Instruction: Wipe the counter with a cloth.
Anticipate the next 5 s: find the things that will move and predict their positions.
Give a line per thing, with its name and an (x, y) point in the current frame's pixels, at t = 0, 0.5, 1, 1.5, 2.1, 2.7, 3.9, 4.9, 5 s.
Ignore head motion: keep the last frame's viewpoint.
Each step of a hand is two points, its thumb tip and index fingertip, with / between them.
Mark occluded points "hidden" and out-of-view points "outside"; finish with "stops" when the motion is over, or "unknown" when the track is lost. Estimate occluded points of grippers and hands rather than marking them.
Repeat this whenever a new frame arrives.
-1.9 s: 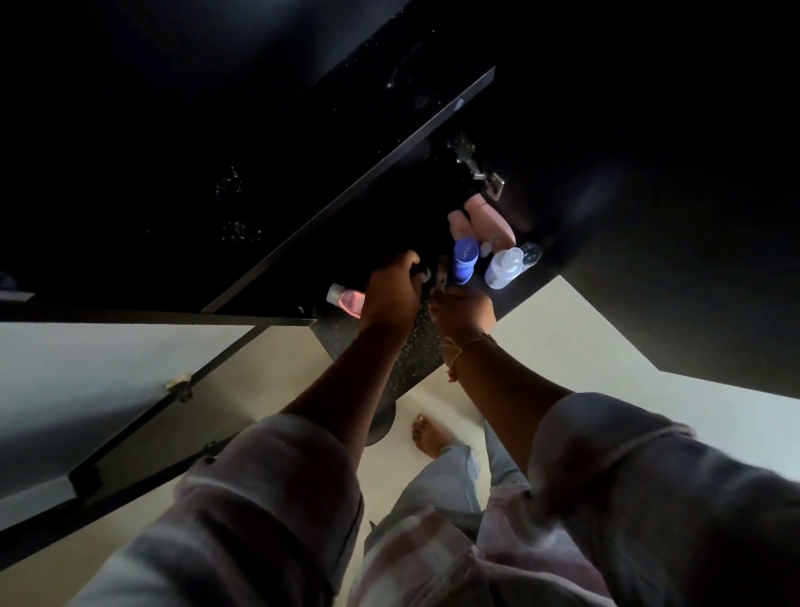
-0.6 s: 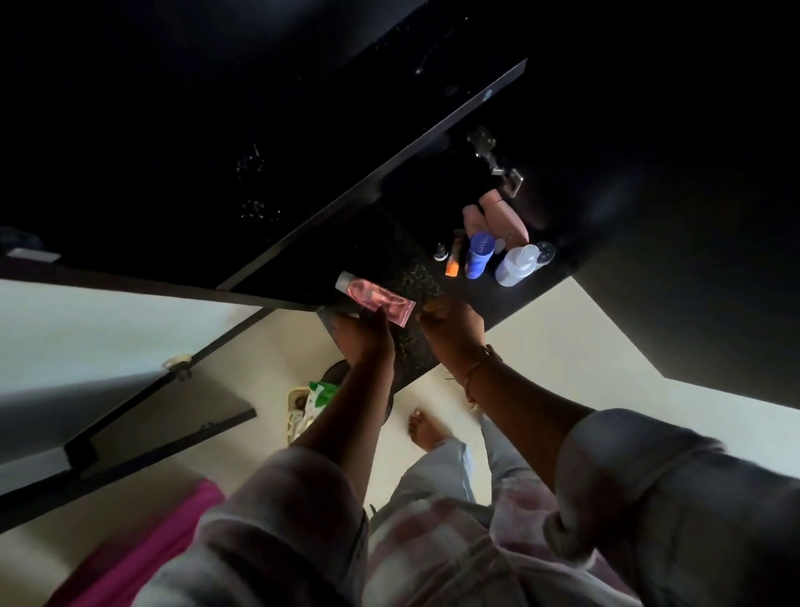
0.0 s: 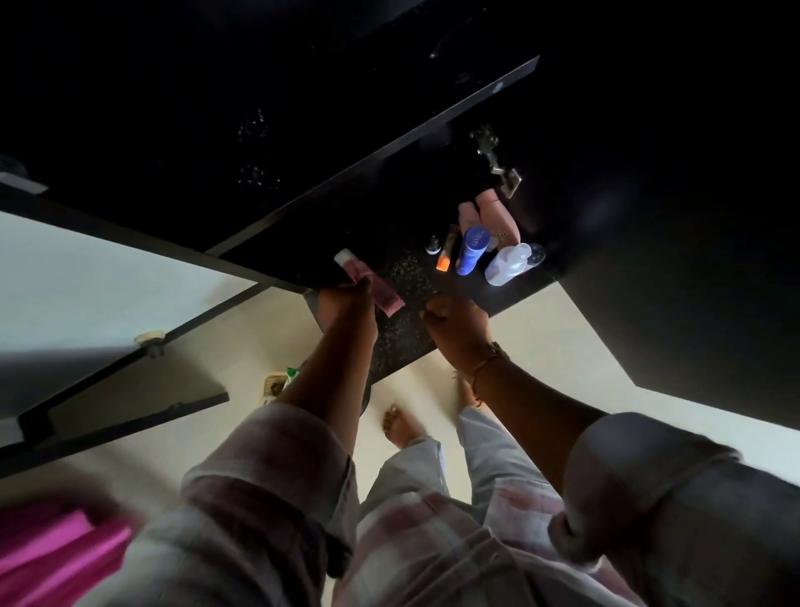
pink tube with silver cap: (370, 283) (464, 299) (468, 290) stops
small yellow cloth: hidden (293, 416) (293, 416) (293, 416) (293, 416) (293, 416) (259, 421) (395, 284) (391, 269)
left hand: (371, 270)/(355, 284) (468, 307)/(462, 311) (464, 303)/(466, 298) (463, 317)/(452, 298) (379, 398)/(356, 368) (287, 463)/(277, 451) (265, 441)/(269, 432) (377, 352)/(355, 316) (380, 353)/(356, 313)
right hand: (431, 311)/(425, 309) (487, 305)/(498, 314) (497, 306)/(501, 309) (490, 310)/(493, 305) (378, 387)/(374, 352) (290, 479)/(276, 454) (296, 456)/(293, 427) (420, 320)/(414, 321) (417, 312)/(413, 308)

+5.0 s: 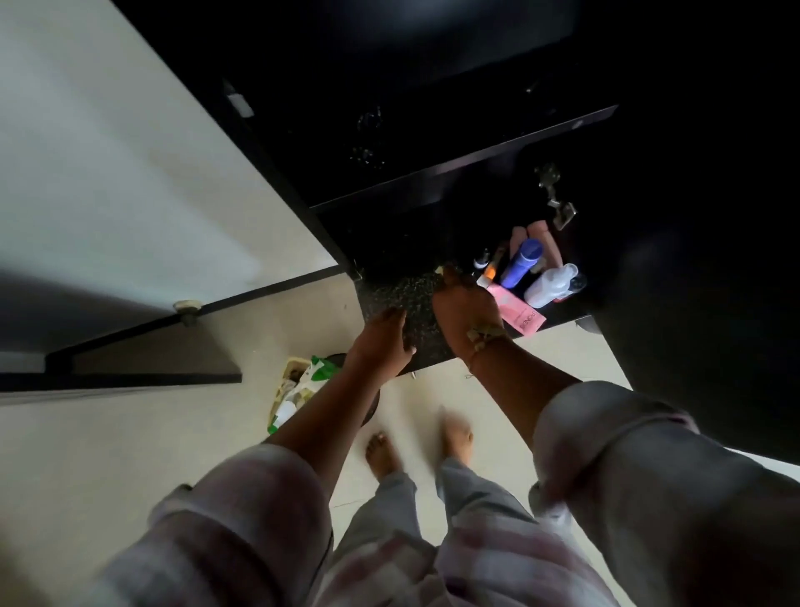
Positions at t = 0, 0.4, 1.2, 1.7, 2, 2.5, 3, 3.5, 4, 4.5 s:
small yellow cloth: (441, 272) (469, 295) (469, 280) (475, 302) (483, 325) (460, 305) (430, 341) (436, 281) (456, 256) (432, 326)
left hand: (416, 344)/(400, 305) (410, 364)/(398, 308) (408, 367)/(397, 312) (409, 367)/(398, 312) (409, 368)/(400, 313) (404, 369)/(400, 312) (389, 368)/(398, 310) stops
right hand: (458, 314)/(454, 311) (452, 324)/(458, 307) (455, 309)/(461, 298) (465, 326)/(471, 314) (475, 350)/(477, 339) (454, 322)/(455, 311) (427, 358)/(420, 344) (441, 299)/(435, 290) (441, 277)/(444, 263) (427, 354)/(423, 340)

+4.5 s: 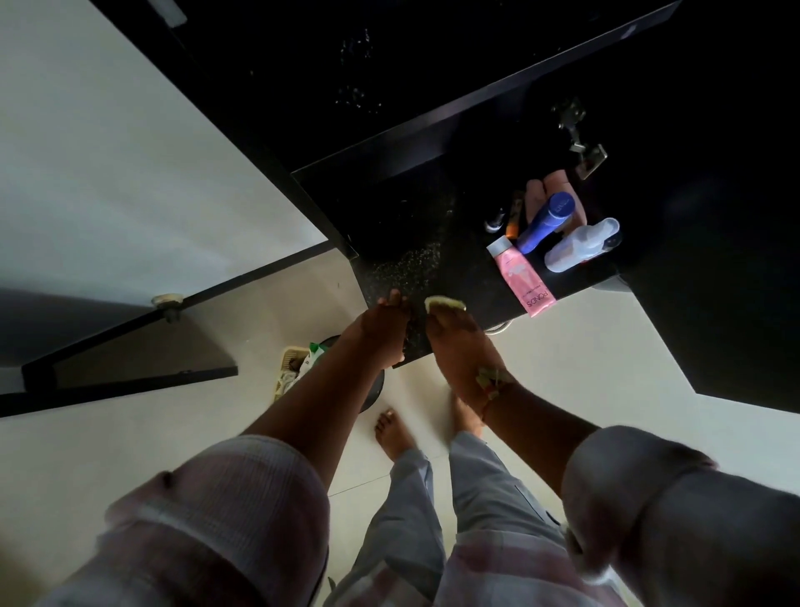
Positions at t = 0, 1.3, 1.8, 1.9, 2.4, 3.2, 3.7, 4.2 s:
small yellow cloth: (444, 303) (400, 355) (403, 237) (395, 239) (392, 366) (410, 351) (434, 303) (467, 281)
left hand: (404, 353)/(405, 288) (377, 355)/(376, 316) (358, 329)/(366, 319) (359, 330)/(360, 301) (361, 333)/(357, 290) (387, 345)/(384, 294) stops
right hand: (442, 335)/(435, 319) (414, 393)/(396, 374) (409, 238)/(403, 231) (401, 242)/(399, 236) (413, 371)/(386, 360) (433, 365)/(412, 352) (443, 327)/(435, 310) (483, 295)/(476, 282)

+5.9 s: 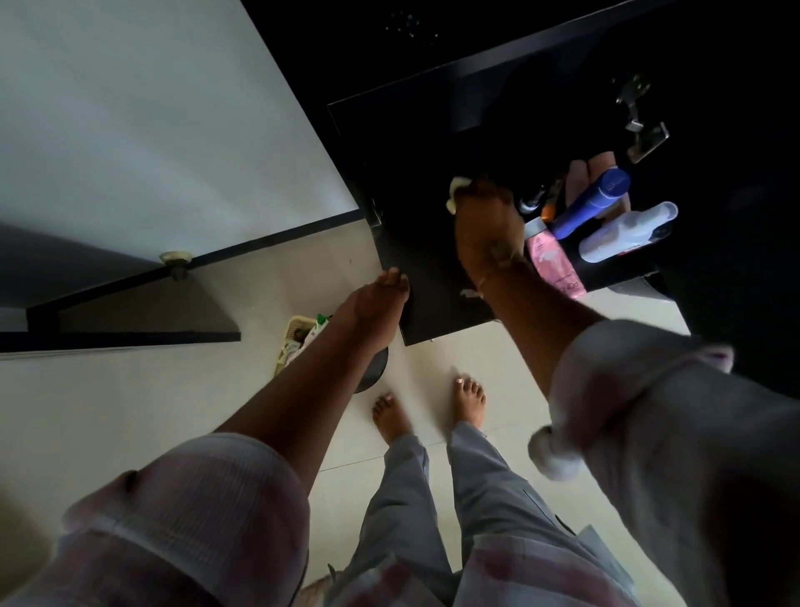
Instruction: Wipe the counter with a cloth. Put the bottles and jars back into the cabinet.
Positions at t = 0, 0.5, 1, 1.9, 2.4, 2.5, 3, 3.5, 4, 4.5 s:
small yellow cloth: (456, 192) (431, 167) (418, 199) (449, 188) (382, 280) (385, 308) (366, 350) (293, 383) (311, 364) hidden
left hand: (390, 303)/(406, 261) (390, 305)/(405, 263) (386, 307)/(404, 263) (388, 306)/(404, 261) (386, 323)/(397, 292) (385, 344)/(390, 320) (362, 362)/(358, 353) (309, 390)/(298, 380) (305, 371)/(299, 368) (290, 363)/(297, 371)
right hand: (465, 215)/(466, 210) (445, 313)/(436, 290) (417, 204)/(418, 201) (454, 300)/(449, 270) (396, 290)/(388, 276) (396, 318)/(384, 304) (391, 357)/(373, 342) (309, 399)/(304, 383) (325, 387)/(321, 373) (302, 384)/(300, 355)

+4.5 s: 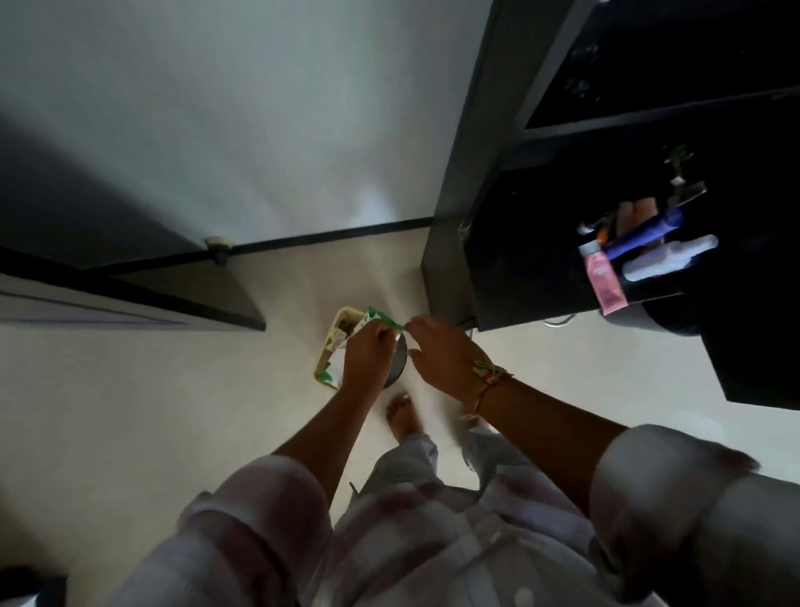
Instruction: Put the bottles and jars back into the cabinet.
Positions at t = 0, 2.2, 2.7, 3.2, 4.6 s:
blue bottle: (644, 234) (631, 246) (665, 231) outside hidden
white spray bottle: (668, 258) (640, 263) (683, 253) outside hidden
left hand: (390, 332)/(393, 341) (681, 227)/(676, 219) (714, 228)/(721, 195) outside unknown
right hand: (416, 345)/(410, 323) (706, 248)/(702, 223) (770, 230)/(767, 216) outside unknown

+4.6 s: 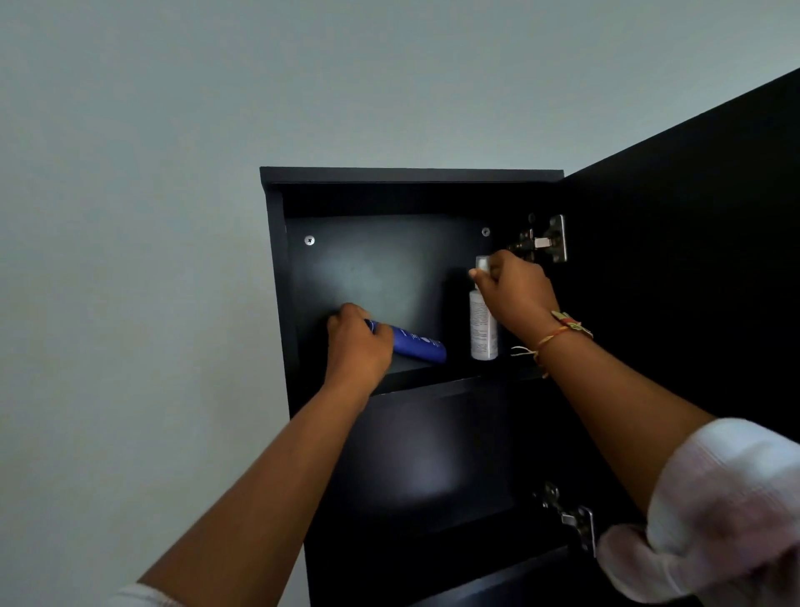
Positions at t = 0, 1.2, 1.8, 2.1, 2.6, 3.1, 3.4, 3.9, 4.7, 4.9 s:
blue bottle: (408, 343) (427, 363) (408, 407) stops
left hand: (380, 327)/(373, 323) (410, 344)/(389, 336) (472, 568)/(470, 557) outside outside outside outside outside outside outside/(466, 588)
right hand: (473, 269)/(489, 273) (471, 296)/(495, 273) (481, 528)/(487, 506) outside outside outside outside outside outside outside

